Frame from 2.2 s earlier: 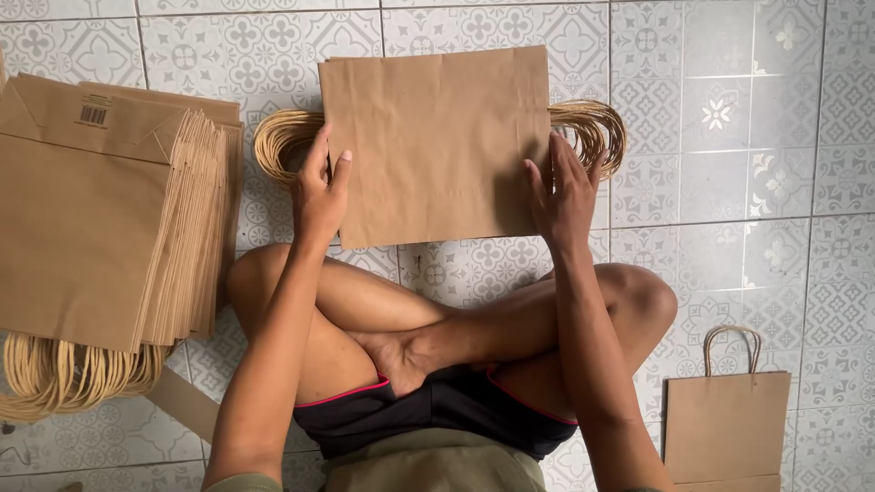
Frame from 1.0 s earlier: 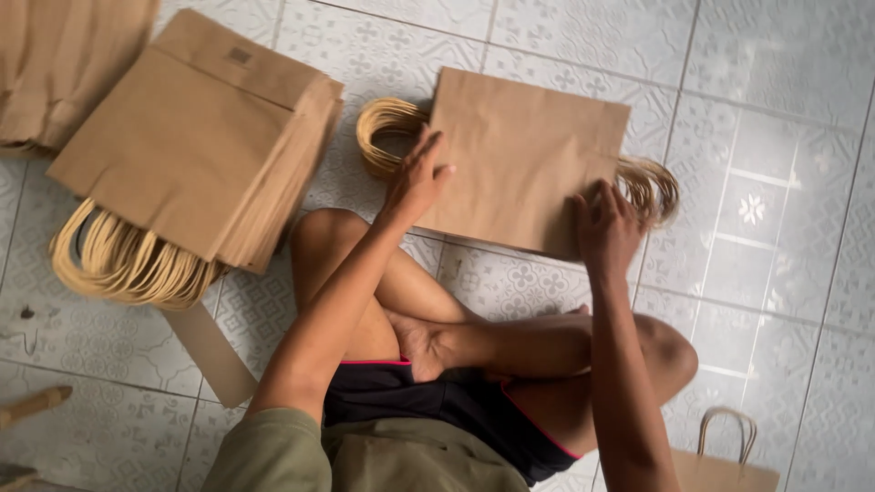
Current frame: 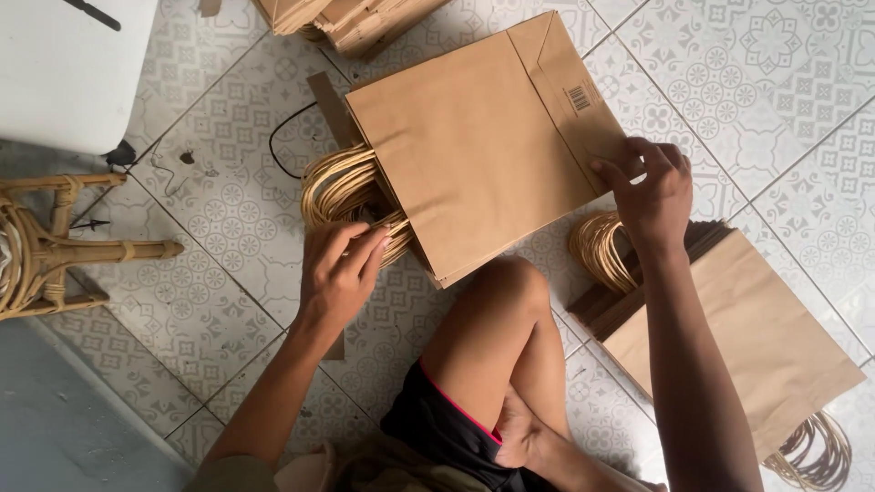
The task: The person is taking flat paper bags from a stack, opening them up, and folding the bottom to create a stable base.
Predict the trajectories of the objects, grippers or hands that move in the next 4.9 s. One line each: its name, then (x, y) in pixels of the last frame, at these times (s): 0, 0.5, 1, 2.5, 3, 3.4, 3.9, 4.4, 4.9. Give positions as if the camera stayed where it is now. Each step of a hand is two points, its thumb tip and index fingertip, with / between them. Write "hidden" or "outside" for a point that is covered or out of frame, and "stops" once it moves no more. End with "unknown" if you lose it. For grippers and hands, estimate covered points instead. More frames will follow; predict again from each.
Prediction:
brown paper bag with twisted handles: (485, 144) (574, 192) (688, 420) outside outside outside outside outside outside
left hand: (386, 237)/(387, 226) (380, 276)/(388, 278) outside/(404, 319) outside outside outside outside outside outside
right hand: (594, 167)/(629, 141) (689, 293)/(736, 266) outside outside outside outside outside outside outside

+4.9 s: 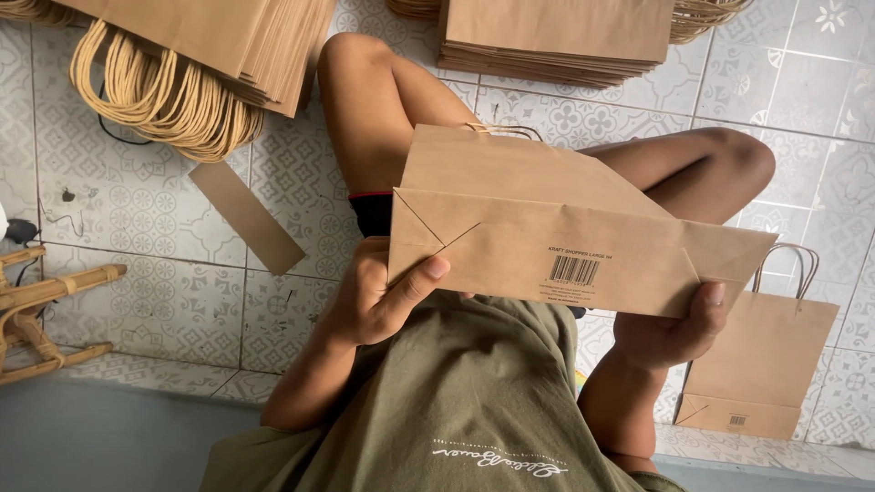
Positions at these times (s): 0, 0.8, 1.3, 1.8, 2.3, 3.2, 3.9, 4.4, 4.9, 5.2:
brown paper bag with twisted handles: (547, 219) (496, 217) (512, 212) (521, 213) (536, 217) (530, 220) (525, 216) (514, 217) (528, 185) (595, 189)
left hand: (437, 269)/(432, 295) (435, 279)/(433, 222) (491, 300)/(493, 236) (509, 299)/(500, 233) (492, 274)/(500, 317) (493, 275)/(493, 319) (472, 276)/(483, 306) (455, 288)/(453, 221) (453, 296)/(441, 330) (459, 316)/(442, 340)
right hand: (718, 294)/(678, 275) (647, 295)/(623, 265) (573, 292)/(588, 269) (557, 285)/(559, 276) (589, 289)/(549, 287) (583, 301)/(553, 270) (658, 296)/(616, 307) (686, 293)/(651, 266) (677, 264)/(645, 234) (668, 265)/(689, 220)

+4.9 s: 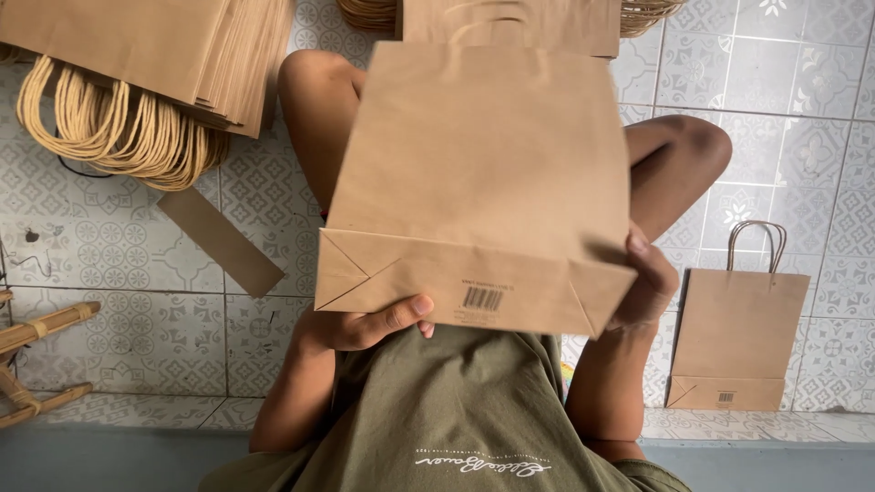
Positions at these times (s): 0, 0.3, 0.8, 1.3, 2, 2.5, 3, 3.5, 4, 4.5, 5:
brown paper bag with twisted handles: (481, 184) (548, 182) (564, 172) (573, 154) (512, 132) (542, 114) (501, 130) (537, 126) (533, 100) (426, 195) (461, 185)
left hand: (416, 299)/(409, 334) (425, 318)/(411, 344) (428, 321)/(435, 319) (405, 263)/(404, 271) (439, 233)/(466, 158) (487, 277)/(532, 186) (514, 222)/(508, 120) (390, 151)/(418, 64) (482, 175)/(498, 108) (401, 157)/(411, 114) (309, 173)/(319, 143)
right hand: (635, 246)/(602, 221) (630, 248)/(645, 203) (642, 242)/(648, 190) (703, 188)/(708, 154) (479, 276)/(474, 257) (509, 322)/(547, 175) (518, 225)/(518, 173) (682, 182)/(655, 173) (496, 238)/(529, 160) (559, 122)/(579, 65) (657, 158)/(677, 118)

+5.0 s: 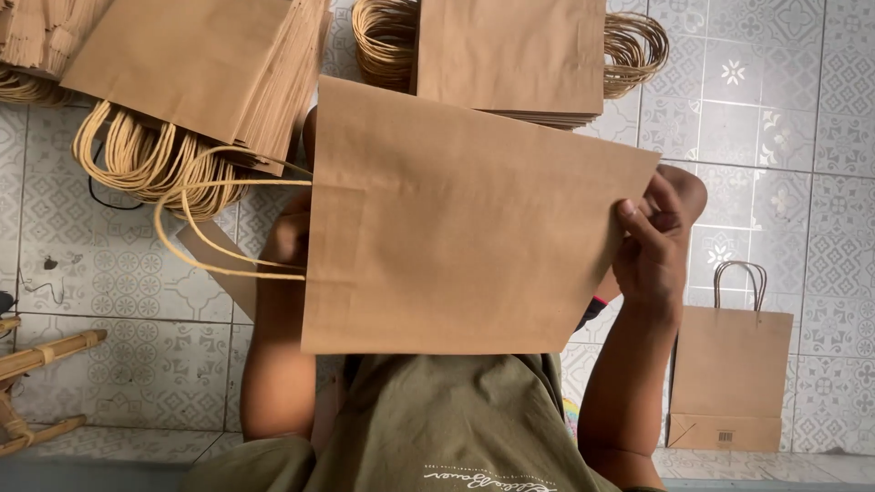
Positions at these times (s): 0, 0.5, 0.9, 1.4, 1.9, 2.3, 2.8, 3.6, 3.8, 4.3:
brown paper bag with twisted handles: (458, 230) (469, 255) (467, 256) (438, 196) (414, 133) (499, 65) (544, 15) (512, 47) stops
left hand: (322, 216)/(333, 190) (313, 249)/(325, 235) (304, 253)/(324, 219) (189, 203)/(277, 138) (303, 206)/(279, 155) (534, 160)/(562, 124) (484, 91)/(513, 79) (443, 130)/(433, 86) stops
right hand: (631, 209)/(645, 175) (641, 235)/(654, 193) (654, 244)/(667, 207) (632, 220)/(646, 183) (555, 177)/(586, 149) (543, 252)/(540, 91) (633, 69)/(615, 55) (597, 112)/(615, 104) (571, 118)/(598, 99) (554, 128)/(590, 102)

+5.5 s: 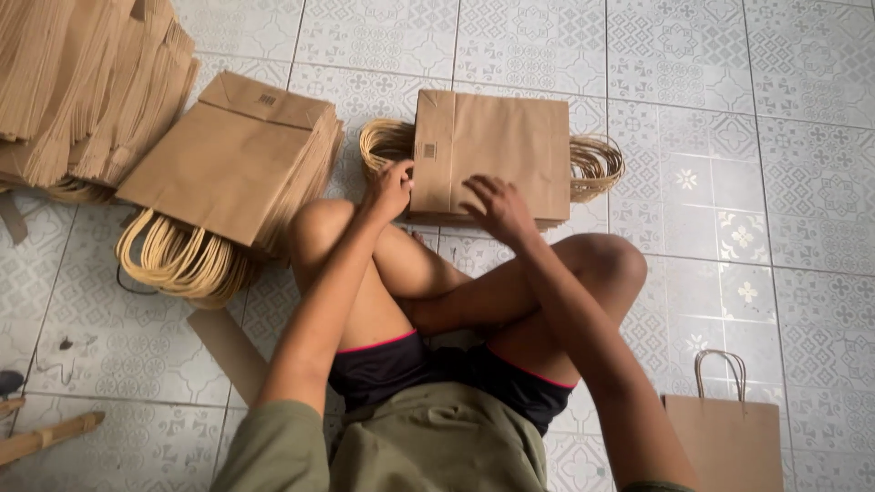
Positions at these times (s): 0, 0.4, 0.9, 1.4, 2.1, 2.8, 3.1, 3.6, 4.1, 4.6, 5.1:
brown paper bag with twisted handles: (492, 156) (492, 149) (499, 144) stops
left hand: (413, 185)/(414, 165) (419, 170)/(411, 165) (419, 157)/(419, 153) (410, 160)/(411, 159) (409, 160)/(415, 153) (399, 159)/(402, 152) (403, 160)/(409, 155) (411, 162)/(413, 155) (404, 161)/(406, 158) (400, 153)/(409, 150) (408, 163)/(411, 159)
right hand: (461, 205)/(460, 182) (444, 215)/(448, 177) (436, 214)/(444, 181) (448, 203)/(451, 182) (442, 205)/(448, 182) stops

